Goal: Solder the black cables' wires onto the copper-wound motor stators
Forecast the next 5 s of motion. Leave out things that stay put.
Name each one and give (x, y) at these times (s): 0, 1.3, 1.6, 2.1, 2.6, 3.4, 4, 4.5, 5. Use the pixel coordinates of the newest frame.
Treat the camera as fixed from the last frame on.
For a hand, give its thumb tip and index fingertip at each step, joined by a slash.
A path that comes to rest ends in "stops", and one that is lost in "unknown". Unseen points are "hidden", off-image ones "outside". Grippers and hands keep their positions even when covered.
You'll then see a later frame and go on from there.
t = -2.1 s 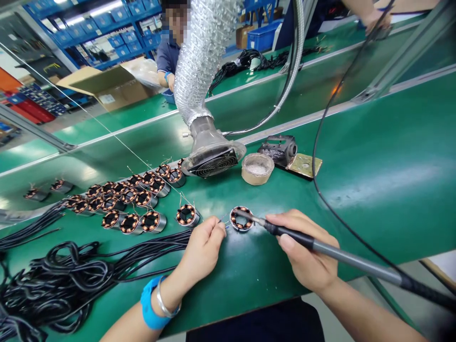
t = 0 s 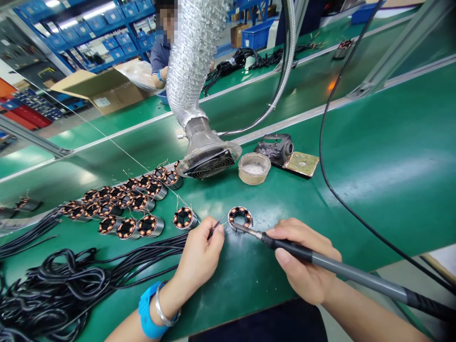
grey soldering iron: (324, 262) (248, 230) (259, 241) (258, 240) (256, 234) (251, 239) (262, 244) (271, 249) (276, 232)
copper-wound motor stator: (240, 219) (238, 223) (237, 225) (236, 227) (234, 230) (234, 234) (249, 246) (261, 256) (259, 259)
copper-wound motor stator: (185, 219) (185, 219) (185, 219) (185, 219) (185, 219) (185, 219) (185, 219) (197, 226) (211, 235)
black power cable: (146, 278) (138, 284) (142, 282) (145, 280) (147, 281) (144, 285) (182, 280) (190, 283) (208, 290)
thin silver solder wire: (133, 159) (114, 158) (124, 149) (131, 150) (112, 158) (99, 155) (98, 151) stops
left hand: (221, 225)/(216, 241) (216, 227)/(214, 235) (223, 234)/(225, 244) (229, 234)/(234, 248) (221, 231)/(224, 246) (222, 242)/(229, 250) (166, 217)/(172, 214) (177, 215)/(196, 219) (196, 223)/(201, 239)
right hand: (281, 247)/(270, 236) (236, 226)/(226, 225) (241, 235)/(232, 235) (240, 236)/(230, 231) (238, 235)/(225, 224) (235, 235)/(224, 231) (250, 250)/(238, 238) (259, 259)/(246, 243) (253, 234)/(252, 218)

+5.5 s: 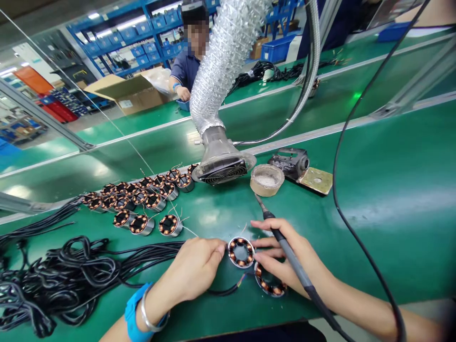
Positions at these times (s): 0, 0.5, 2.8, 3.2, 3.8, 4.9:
grey soldering iron: (285, 245) (289, 226) hidden (280, 235) (281, 237) (270, 242)
copper-wound motor stator: (241, 252) (256, 237) hidden (255, 237) (262, 235) (258, 239)
black power cable: hidden hidden outside (136, 268) (170, 255) (174, 256)
left hand: (223, 243)/(223, 263) (240, 256)/(239, 272) outside/(6, 236) (206, 248)/(200, 255) (240, 231)/(240, 246) (233, 228)/(236, 238)
right hand: (256, 254)/(260, 229) (263, 227)/(266, 215) unknown

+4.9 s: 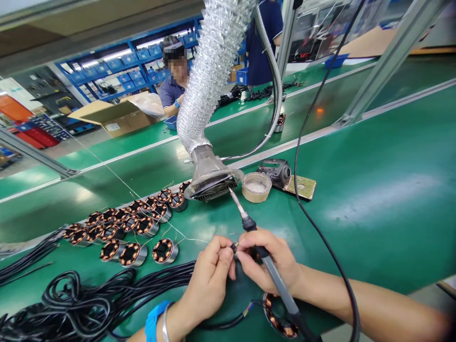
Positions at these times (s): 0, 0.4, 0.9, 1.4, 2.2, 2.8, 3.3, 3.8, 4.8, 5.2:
grey soldering iron: (266, 256) (266, 251) (262, 266) (262, 250) (272, 253) (302, 228) (298, 235) (301, 257) (270, 250) (264, 261)
copper-wound motor stator: (255, 255) (253, 252) (249, 258) (249, 247) (247, 246) (248, 243) (248, 243) (248, 243) (245, 245) (246, 249)
black power cable: (171, 288) (165, 289) (156, 293) (151, 292) (158, 283) (160, 280) (158, 280) (159, 279) (156, 279) (155, 280)
thin silver solder wire: (128, 187) (128, 187) (128, 187) (128, 187) (138, 185) (149, 191) (151, 192) (152, 193) (148, 194) (147, 194)
left hand: (230, 246)/(234, 257) (226, 243)/(227, 255) (229, 244)/(229, 258) (230, 249)/(227, 258) (224, 233)/(221, 241) (227, 232)/(222, 241) (229, 231)/(224, 242) (229, 232)/(224, 242) (232, 235)/(226, 248) (231, 242)/(230, 252)
right hand: (243, 254)/(241, 248) (242, 251)/(242, 237) (237, 258)/(232, 254) (241, 244)/(233, 237) (250, 236)/(237, 229) (269, 226)/(263, 223) (264, 233)/(259, 229) (269, 249)/(256, 242) (246, 238)/(237, 236) (245, 244)/(231, 244)

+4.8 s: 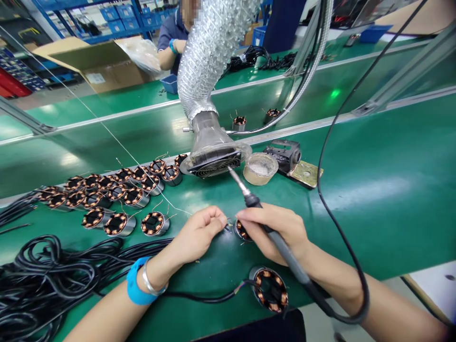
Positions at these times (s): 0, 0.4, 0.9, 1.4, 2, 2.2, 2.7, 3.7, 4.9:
grey soldering iron: (274, 237) (264, 246) (263, 244) (264, 233) (330, 241) (325, 231) (325, 239) (342, 263) (273, 258)
black power cable: (142, 256) (142, 256) (144, 257) (144, 262) (138, 272) (139, 271) (136, 274) (131, 293) (126, 297)
left hand: (230, 216)/(221, 228) (229, 223)/(225, 233) (233, 221)/(225, 234) (229, 217)/(222, 228) (228, 219)/(222, 230) (228, 219)/(223, 229) (230, 219)/(223, 231) (229, 219)/(222, 231) (232, 223)/(229, 241)
right hand: (247, 221)/(239, 219) (243, 227)/(230, 226) (244, 224)/(232, 221) (245, 218)/(236, 215) (287, 227)/(276, 214) (283, 223)/(274, 216) (283, 230)/(273, 224) (294, 247)/(284, 234) (248, 237)/(240, 232)

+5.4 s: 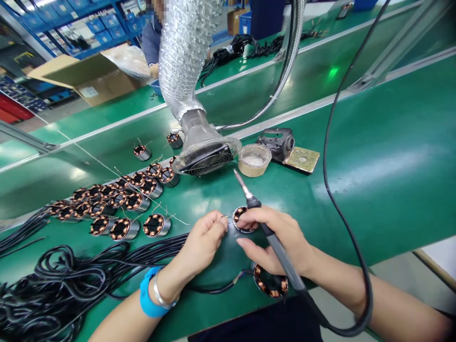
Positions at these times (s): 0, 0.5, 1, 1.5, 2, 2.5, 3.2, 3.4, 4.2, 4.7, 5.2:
grey soldering iron: (274, 240) (265, 238) (331, 242) (326, 241) (324, 260) (335, 266) (332, 224) (315, 199) (259, 227) stops
black power cable: (128, 295) (135, 295) (136, 296) (137, 295) (138, 294) (139, 294) (134, 297) (134, 300) (124, 296) (130, 292) (128, 295)
thin silver solder wire: (118, 175) (120, 175) (122, 174) (124, 174) (126, 175) (126, 174) (117, 166) (113, 165) (119, 160) (125, 165) (119, 170)
left hand: (230, 216)/(221, 231) (224, 216)/(221, 229) (223, 216)/(223, 231) (224, 216)/(224, 231) (225, 216)/(224, 232) (225, 216)/(223, 232) (225, 215)/(223, 232) (225, 215)/(222, 231) (226, 222)/(220, 227) (230, 219)/(232, 226) (225, 218)/(228, 229)
right hand: (243, 234)/(239, 221) (245, 221)/(234, 216) (290, 231)/(277, 217) (286, 233)/(275, 223) (282, 246)/(267, 234) (290, 247)/(279, 232) (291, 209)/(283, 196) (284, 185)/(281, 168) (244, 219)/(233, 219) (244, 220)/(235, 218) (241, 221)/(233, 214)

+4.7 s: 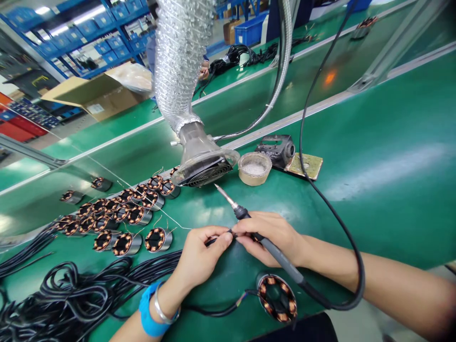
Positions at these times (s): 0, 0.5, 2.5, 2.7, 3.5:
grey soldering iron: (264, 242) (263, 244) (260, 266) (212, 210) (156, 145)
copper-wound motor stator: (276, 298) (276, 298) (255, 299) hidden hidden
copper-wound motor stator: (249, 236) (247, 236) (249, 250) hidden hidden
black power cable: (208, 314) (208, 314) (85, 315) (42, 262) (113, 163)
black power cable: (128, 316) (127, 320) (114, 278) (81, 227) (125, 156)
left hand: (231, 234)/(234, 240) (227, 232)/(230, 243) outside outside (77, 160)/(76, 146)
right hand: (246, 235)/(236, 234) (243, 236)/(233, 230) (261, 278)/(240, 267) unknown

